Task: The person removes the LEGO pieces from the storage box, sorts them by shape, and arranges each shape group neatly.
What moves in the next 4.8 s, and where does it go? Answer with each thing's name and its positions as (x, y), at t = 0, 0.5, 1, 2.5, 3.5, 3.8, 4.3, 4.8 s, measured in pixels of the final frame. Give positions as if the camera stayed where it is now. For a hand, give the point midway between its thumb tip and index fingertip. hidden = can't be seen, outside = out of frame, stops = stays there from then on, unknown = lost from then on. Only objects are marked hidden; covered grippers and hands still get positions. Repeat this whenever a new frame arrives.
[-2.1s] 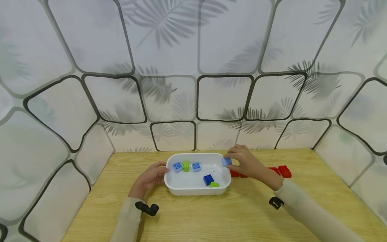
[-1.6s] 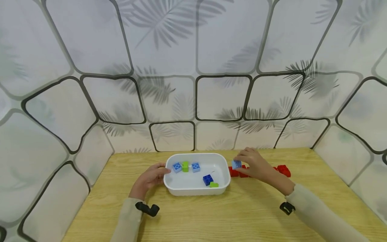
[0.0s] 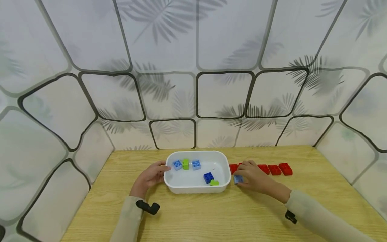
right hand: (235, 180) (234, 181) (235, 181) (217, 165) (208, 176) stops

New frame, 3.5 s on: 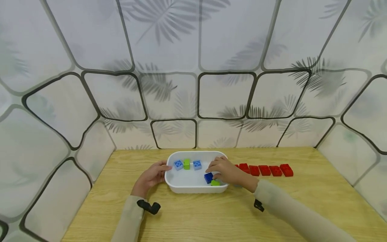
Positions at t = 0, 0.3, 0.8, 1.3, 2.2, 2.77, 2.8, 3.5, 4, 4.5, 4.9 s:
dark blue square LEGO brick: (209, 177) (209, 178) (208, 178) (208, 178) (209, 176) (209, 174) (209, 174) (213, 168) (227, 162) (243, 165) (248, 171)
right hand: (209, 176) (209, 177) (208, 177) (208, 177) (209, 175) (209, 173) (209, 173) (214, 169) (228, 164) (244, 166) (248, 173)

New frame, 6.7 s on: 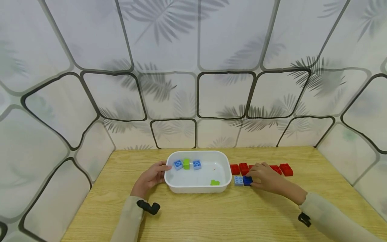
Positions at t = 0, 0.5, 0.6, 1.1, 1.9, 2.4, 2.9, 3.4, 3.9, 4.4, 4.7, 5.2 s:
lime green square LEGO brick: (215, 183) (215, 183) (215, 183) (215, 183) (215, 183) (215, 183) (211, 182) (203, 181) (205, 178) (206, 179) (207, 176) (210, 171)
right hand: (248, 181) (248, 181) (248, 181) (248, 181) (233, 166) (217, 177) (211, 181) (203, 180) (204, 178) (207, 178) (208, 175) (211, 171)

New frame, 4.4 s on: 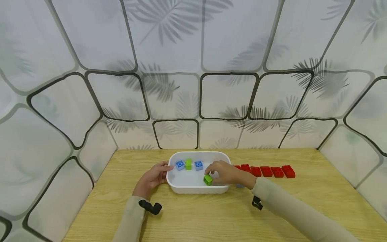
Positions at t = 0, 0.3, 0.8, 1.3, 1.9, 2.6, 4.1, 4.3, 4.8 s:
lime green square LEGO brick: (208, 179) (209, 176) (212, 172) (220, 168) (235, 167) (257, 174) (259, 181) stops
right hand: (208, 178) (210, 175) (212, 172) (219, 168) (234, 167) (254, 174) (257, 183) stops

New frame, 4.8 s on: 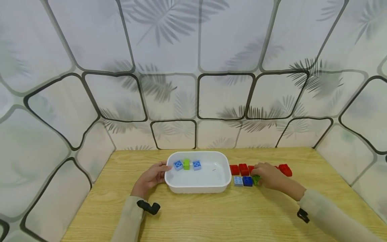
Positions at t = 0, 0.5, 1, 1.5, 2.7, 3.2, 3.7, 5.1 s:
light blue square LEGO brick: (197, 165) (197, 165) (197, 165) (197, 165) (197, 165) (196, 165) (196, 166) (205, 171)
right hand: (254, 180) (254, 181) (253, 180) (233, 165) (198, 166) (194, 165) (195, 168) (205, 172)

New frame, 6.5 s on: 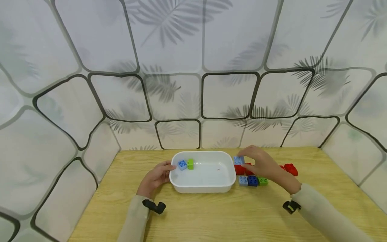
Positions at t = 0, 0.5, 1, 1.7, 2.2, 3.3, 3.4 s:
light blue square LEGO brick: (239, 161) (252, 163) (261, 168) (274, 175) (273, 179) stops
right hand: (239, 162) (253, 163) (262, 168) (275, 175) (273, 179) stops

